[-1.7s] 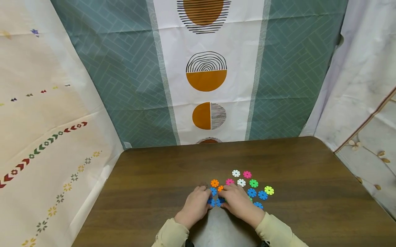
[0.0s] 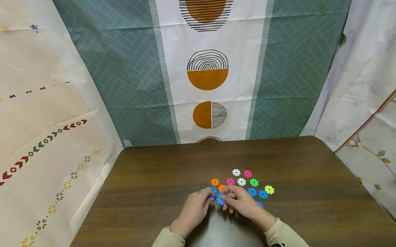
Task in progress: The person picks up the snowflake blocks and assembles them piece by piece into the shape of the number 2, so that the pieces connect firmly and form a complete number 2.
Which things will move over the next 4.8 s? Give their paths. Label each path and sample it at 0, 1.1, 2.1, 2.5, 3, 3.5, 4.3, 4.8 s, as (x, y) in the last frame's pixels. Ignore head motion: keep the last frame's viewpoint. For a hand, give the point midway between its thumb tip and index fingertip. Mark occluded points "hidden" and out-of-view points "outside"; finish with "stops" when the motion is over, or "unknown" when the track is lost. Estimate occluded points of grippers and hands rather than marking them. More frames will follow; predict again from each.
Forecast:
blue snowflake block: (212, 197) (213, 203) (204, 203) (203, 203) (203, 202) (207, 199) (210, 202) (209, 204)
blue snowflake block: (220, 199) (220, 204) (211, 202) (211, 202) (210, 200) (214, 198) (216, 202) (215, 203)
blue snowflake block: (213, 190) (213, 190) (212, 191) (214, 192) (219, 190) (222, 195) (221, 199) (220, 199)
left hand: (213, 199) (217, 203) (211, 202) (211, 202) (210, 200) (213, 199) (217, 203) (220, 203)
right hand: (219, 197) (217, 199) (209, 190) (212, 193) (216, 194) (221, 199) (220, 203) (219, 203)

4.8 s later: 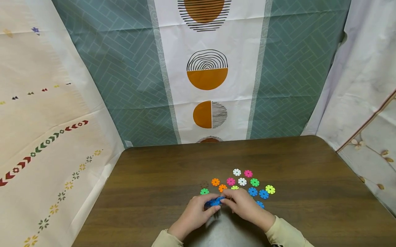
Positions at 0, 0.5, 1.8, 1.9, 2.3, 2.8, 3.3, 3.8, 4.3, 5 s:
blue snowflake block: (209, 204) (204, 206) (200, 208) (199, 207) hidden hidden hidden hidden hidden hidden
blue snowflake block: (215, 202) (209, 203) (205, 205) (205, 204) (200, 199) hidden hidden hidden hidden hidden
blue snowflake block: (220, 199) (214, 201) (210, 202) (210, 201) (208, 194) (210, 195) (211, 196) (212, 197) (211, 195) (203, 197)
light green snowflake block: (204, 192) (204, 192) (214, 192) (215, 191) (219, 192) (218, 193) (219, 195) (217, 197) (217, 195) (213, 197)
left hand: (220, 203) (212, 206) (210, 207) (210, 206) (207, 198) (210, 198) (210, 198) (210, 200) (213, 198) (210, 197)
right hand: (219, 203) (217, 196) (211, 194) (213, 194) (218, 195) (219, 196) (219, 199) (219, 200) (218, 199) (219, 190)

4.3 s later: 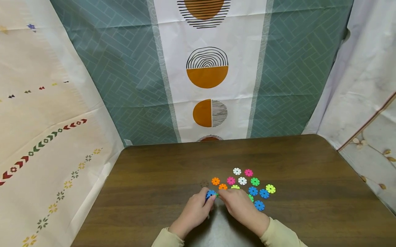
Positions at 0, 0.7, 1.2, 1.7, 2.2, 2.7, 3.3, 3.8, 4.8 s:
blue snowflake block: (211, 195) (203, 196) (203, 196) (204, 195) (205, 195) (208, 197) (206, 199) (200, 197) (200, 199)
orange snowflake block: (223, 187) (223, 187) (223, 189) (224, 190) (224, 193) (223, 196) (219, 196) (213, 191) (212, 190)
light green snowflake block: hidden (230, 200) (230, 200) (230, 200) (230, 200) hidden hidden (229, 199) (224, 190)
left hand: (213, 198) (210, 197) (210, 196) (210, 195) (212, 195) (215, 197) (217, 197) (211, 193) (209, 188)
right hand: (218, 199) (219, 189) (219, 189) (222, 190) (222, 193) (221, 195) (217, 196) (225, 197) (223, 193)

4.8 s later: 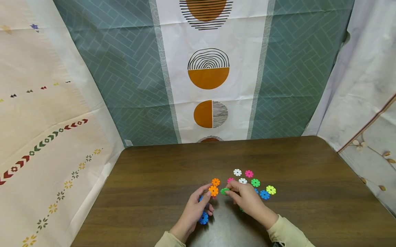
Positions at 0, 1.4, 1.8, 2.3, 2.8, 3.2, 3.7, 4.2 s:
blue snowflake block: (204, 219) (207, 223) (208, 224) (209, 231) stops
blue snowflake block: (201, 200) hidden hidden hidden (206, 214) (206, 215) stops
light green snowflake block: (225, 191) (225, 194) (223, 195) (220, 197) stops
neon yellow snowflake block: hidden (236, 188) (236, 188) (236, 188) (236, 188) (236, 192) (233, 191) (226, 196)
left hand: (209, 189) (215, 194) (216, 194) (218, 199) stops
right hand: (223, 194) (223, 197) (222, 198) (218, 199) (232, 191) (235, 194) (232, 194) (224, 197)

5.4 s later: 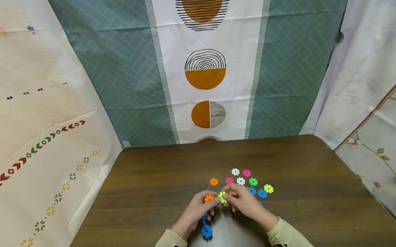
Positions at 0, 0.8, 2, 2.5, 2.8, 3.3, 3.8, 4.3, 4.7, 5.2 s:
blue snowflake block: (207, 232) (206, 231) (214, 233) (219, 239) (219, 240) (220, 240) (217, 240) stops
blue snowflake block: (205, 224) (203, 224) (210, 226) (213, 233) (213, 233) (213, 236) (211, 235) (211, 235) (212, 232) (211, 232)
blue snowflake block: (205, 216) (201, 215) (205, 218) (208, 225) (208, 226) (207, 230) (204, 229) stops
light green snowflake block: hidden hidden (205, 209) (206, 214) (206, 216) (206, 221) (203, 221) stops
orange snowflake block: (209, 198) (204, 197) (207, 201) (208, 206) (208, 209) (209, 215) (206, 214) stops
neon yellow snowflake block: (223, 197) (218, 193) (218, 192) (217, 196) (217, 197) (212, 197) (207, 195) (208, 196) (206, 194) (205, 194)
dark green snowflake block: hidden (241, 204) (227, 192) (225, 194) (223, 196) (221, 196) (217, 195) (217, 195) (215, 192) (215, 192)
orange snowflake block: (213, 182) (213, 182) (213, 182) (213, 182) (213, 182) (213, 182) (213, 182) (216, 183) (219, 187) (225, 192)
right hand: (220, 196) (239, 207) (224, 195) (223, 196) (222, 197) (218, 199) (216, 185) (213, 184) (219, 188) (224, 192)

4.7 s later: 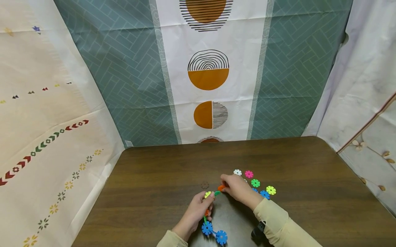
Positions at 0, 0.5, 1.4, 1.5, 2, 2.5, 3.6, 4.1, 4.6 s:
blue snowflake block: (222, 237) (220, 237) (224, 239) (224, 240) (224, 240) (224, 241) (227, 240) (228, 238) (233, 238)
blue snowflake block: (214, 233) (213, 233) (218, 235) (218, 236) (216, 237) (217, 239) (219, 238) (221, 237) (225, 238)
blue snowflake block: (207, 228) (206, 228) (211, 231) (211, 232) (210, 234) (210, 237) (211, 236) (214, 236) (217, 236)
light green snowflake block: (205, 220) (204, 220) (209, 223) (208, 223) (207, 225) (206, 229) (207, 229) (209, 228) (212, 229)
orange snowflake block: (207, 213) (207, 213) (210, 216) (210, 217) (205, 217) (203, 220) (203, 221) (205, 221) (208, 221)
orange snowflake block: (222, 188) (227, 193) (226, 195) (226, 195) (222, 196) (220, 198) (218, 197) (217, 194) (219, 193)
brown snowflake block: (205, 185) (205, 185) (205, 185) (205, 185) (205, 185) (205, 185) (220, 186) (226, 190) (227, 193)
right hand: (221, 188) (226, 193) (224, 196) (224, 196) (223, 189) (211, 185) (217, 189) (226, 191) (226, 196)

